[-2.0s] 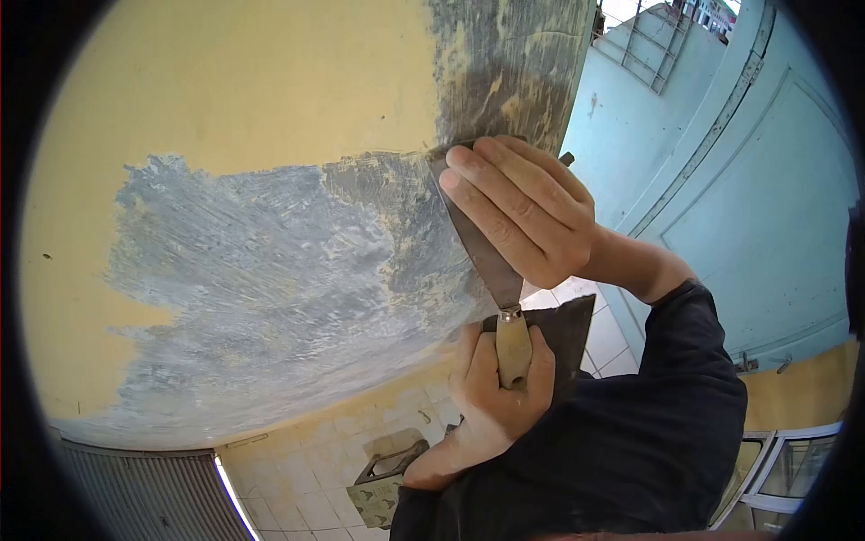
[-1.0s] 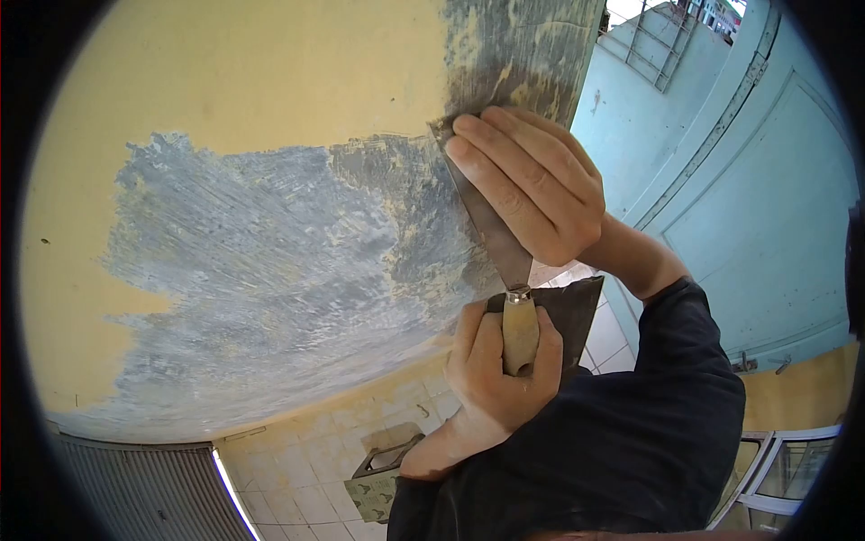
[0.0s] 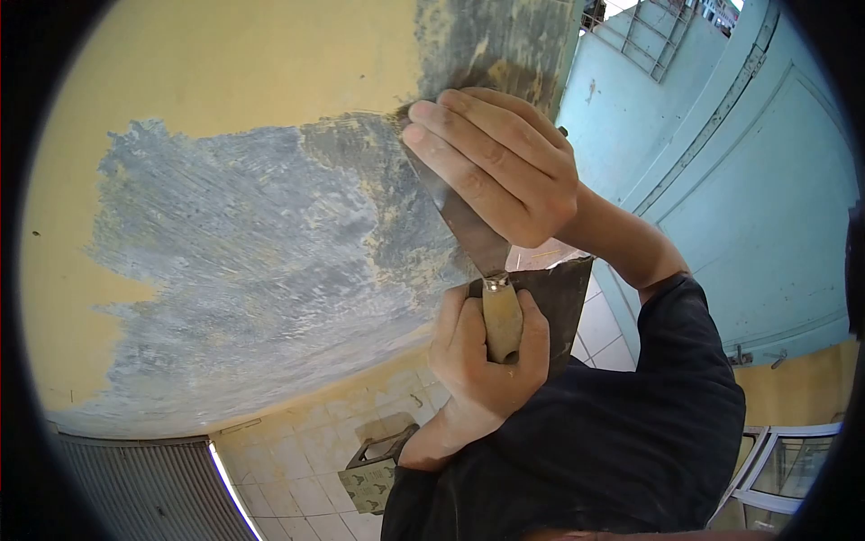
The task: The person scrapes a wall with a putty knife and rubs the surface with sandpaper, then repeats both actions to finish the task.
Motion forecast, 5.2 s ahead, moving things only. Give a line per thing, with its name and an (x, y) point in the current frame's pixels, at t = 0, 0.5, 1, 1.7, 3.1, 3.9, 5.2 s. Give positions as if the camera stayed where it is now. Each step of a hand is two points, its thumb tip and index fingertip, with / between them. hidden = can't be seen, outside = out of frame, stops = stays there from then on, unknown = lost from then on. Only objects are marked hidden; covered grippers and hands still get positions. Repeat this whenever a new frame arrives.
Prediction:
putty knife with wooden handle: (484, 245) (481, 238) (482, 240) (470, 241) (431, 256) (439, 250) (420, 255)
dark sandpaper sheet: (556, 303) (561, 300) (565, 307) (559, 311) (529, 329) (530, 329) (503, 337)
left hand: (522, 296)/(507, 311) (524, 283)/(514, 304) (525, 293)/(517, 306) (522, 296)/(504, 314) (489, 309)/(464, 339) (489, 310)/(473, 329) (470, 322)/(443, 349)
right hand: (426, 151)/(416, 129) (430, 149)/(416, 132) (433, 152)/(420, 136) (411, 154)/(396, 136) (363, 150)/(346, 140) (385, 148)/(355, 135) (375, 144)/(342, 135)

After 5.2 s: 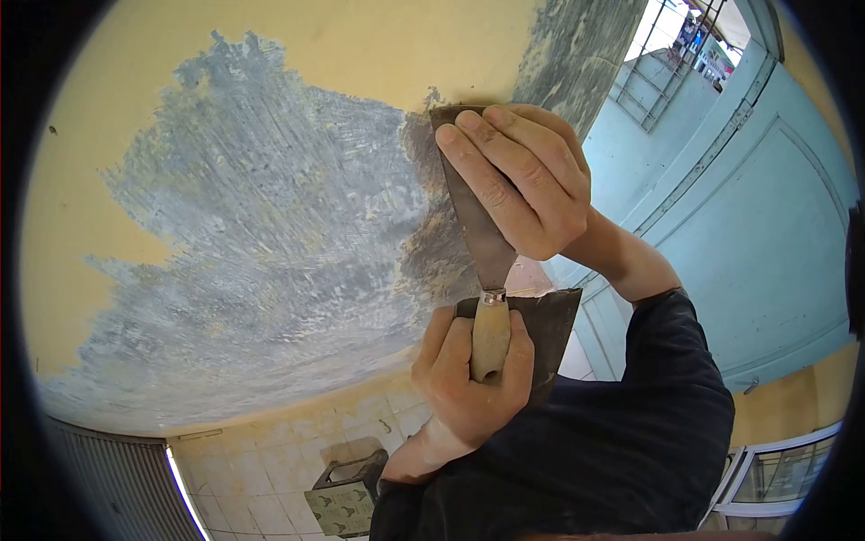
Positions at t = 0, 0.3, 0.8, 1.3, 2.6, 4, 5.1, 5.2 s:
putty knife with wooden handle: (488, 252) (490, 248) (488, 253) (486, 253) (467, 241) (483, 250) stops
dark sandpaper sheet: (543, 334) (544, 328) (543, 332) (541, 332) (533, 318) (543, 336) (540, 343) (544, 346)
left hand: (512, 322)/(487, 346) (510, 311)/(487, 337) (509, 319)/(486, 344) (508, 318)/(482, 347) (495, 295)/(480, 324) (508, 310)/(483, 350) (506, 315)/(481, 353) (511, 317)/(485, 356)
right hand: (463, 148)/(449, 131) (456, 142)/(442, 119) (457, 151)/(445, 135) (456, 153)/(436, 139) (430, 137)/(411, 114) (449, 146)/(429, 122) (444, 151)/(425, 127) (444, 153)/(426, 131)

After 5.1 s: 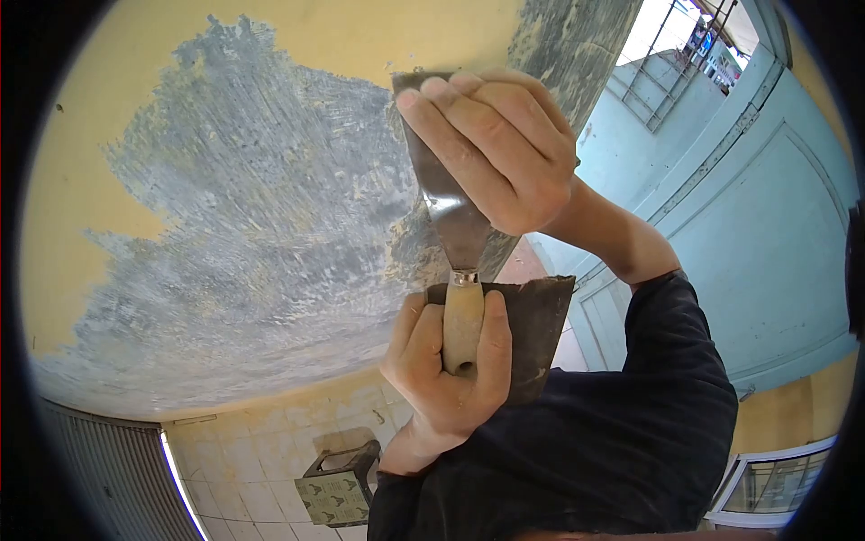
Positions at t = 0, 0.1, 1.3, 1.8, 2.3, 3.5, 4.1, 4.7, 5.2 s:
dark sandpaper sheet: (526, 330) (530, 334) (526, 348) (535, 334) (530, 330) (546, 331) (545, 334) (538, 332) (528, 336)
left hand: (491, 299)/(464, 338) (496, 302)/(468, 341) (496, 314)/(465, 345) (501, 305)/(472, 337) (493, 294)/(466, 330) (515, 297)/(485, 339) (505, 296)/(485, 333) (500, 292)/(478, 336) (490, 295)/(466, 338)
right hand: (431, 131)/(409, 105) (432, 134)/(411, 109) (437, 143)/(408, 110) (432, 138)/(410, 113) (415, 132)/(400, 108) (437, 124)/(419, 90) (432, 119)/(426, 96) (427, 127)/(401, 95) (410, 122)/(392, 91)

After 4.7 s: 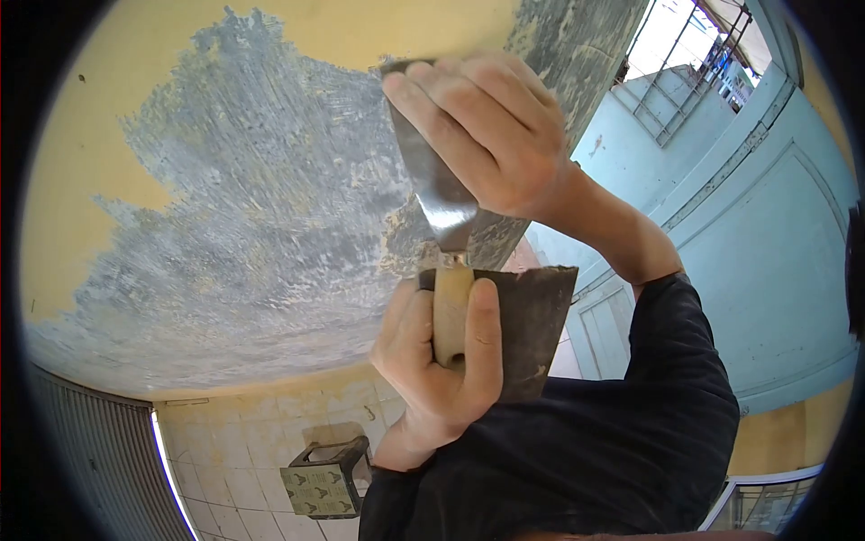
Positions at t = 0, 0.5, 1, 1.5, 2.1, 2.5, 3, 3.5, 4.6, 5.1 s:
putty knife with wooden handle: (449, 215) (434, 214) (435, 212) (428, 224) (423, 226) (402, 218) (406, 227) (433, 243) (324, 383) (321, 373)
dark sandpaper sheet: (519, 326) (508, 329) (503, 326) (496, 338) (494, 339) (477, 333) (479, 341) (482, 332) (408, 418) (442, 367)
left hand: (483, 283)/(459, 325) (473, 285)/(447, 326) (468, 293)/(444, 328) (457, 293)/(431, 334) (452, 301)/(440, 325) (435, 296)/(415, 342) (443, 299)/(423, 346) (454, 306)/(432, 344) (371, 413)/(367, 410) (371, 392)/(381, 391)
right hand: (422, 119)/(395, 87) (406, 113)/(387, 83) (407, 109)/(389, 75) (402, 114)/(385, 88) (394, 119)/(375, 94) (375, 110)/(352, 82) (370, 123)/(348, 95) (426, 162)/(404, 135) (394, 423)/(378, 406) (437, 354)/(432, 358)

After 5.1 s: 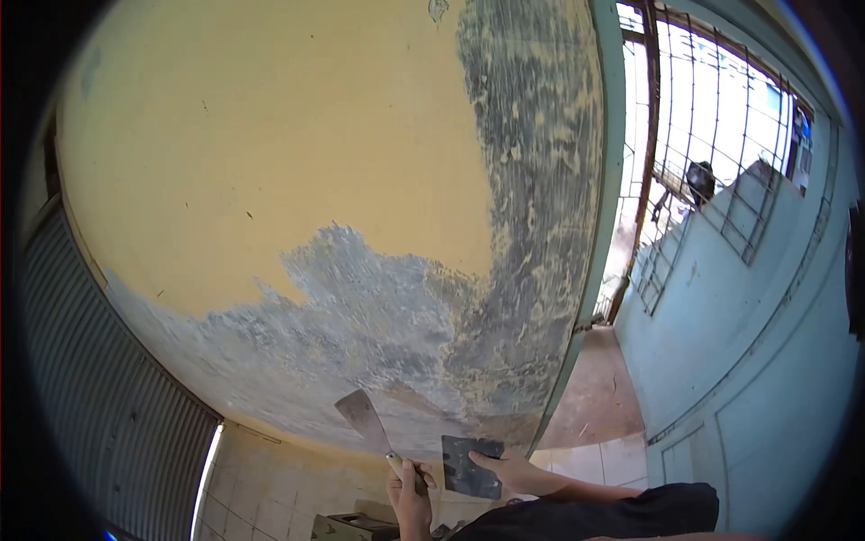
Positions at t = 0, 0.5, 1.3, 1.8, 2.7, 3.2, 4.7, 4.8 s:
putty knife with wooden handle: (376, 437) (392, 448) (388, 396) (352, 375) (373, 391) (362, 376) stops
dark sandpaper sheet: (472, 465) (484, 470) (453, 432) (511, 346) (465, 292) (440, 279) (433, 272) (456, 288)
left hand: (406, 463)/(415, 465) (449, 460)/(428, 468) (403, 423)/(394, 428) (342, 390)/(336, 385) (361, 393)/(354, 387) (351, 382)/(343, 376) stops
right hand: (469, 453)/(469, 458) (481, 459)/(479, 464) (454, 430)/(452, 421) (504, 340)/(535, 320) (471, 311)/(467, 270) (444, 311)/(445, 270) (416, 277)/(456, 266) (448, 279)/(492, 275)

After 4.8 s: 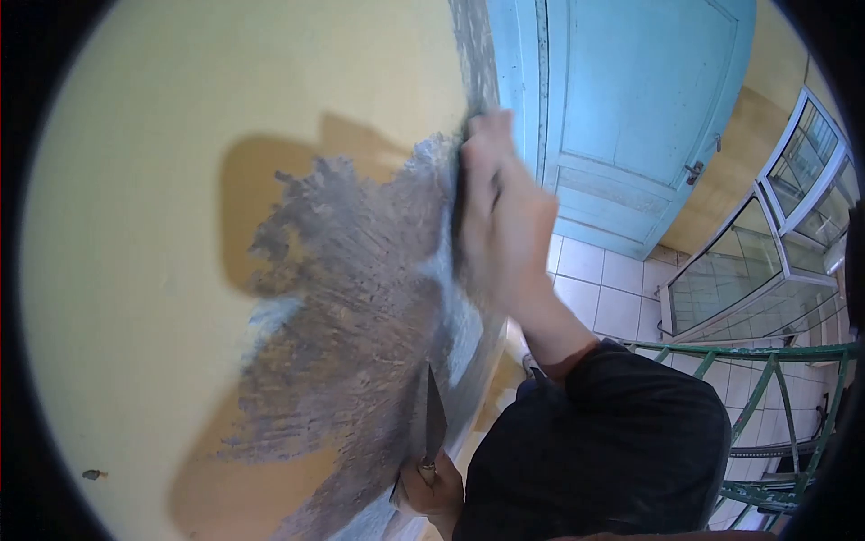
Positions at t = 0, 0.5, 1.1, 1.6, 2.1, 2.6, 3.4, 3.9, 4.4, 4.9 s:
dark sandpaper sheet: (466, 162) (483, 152) (471, 148) (444, 170) (474, 150) (450, 170) (503, 160) (483, 163) (464, 161) (473, 160)
right hand: (467, 150)/(482, 114) (469, 155)/(484, 109) (466, 162)/(476, 114) (450, 182)/(465, 121) (463, 151)/(475, 104) (461, 181)/(470, 123) (497, 174)/(495, 131) (490, 177)/(479, 133) (483, 199)/(464, 130) (489, 191)/(475, 123)

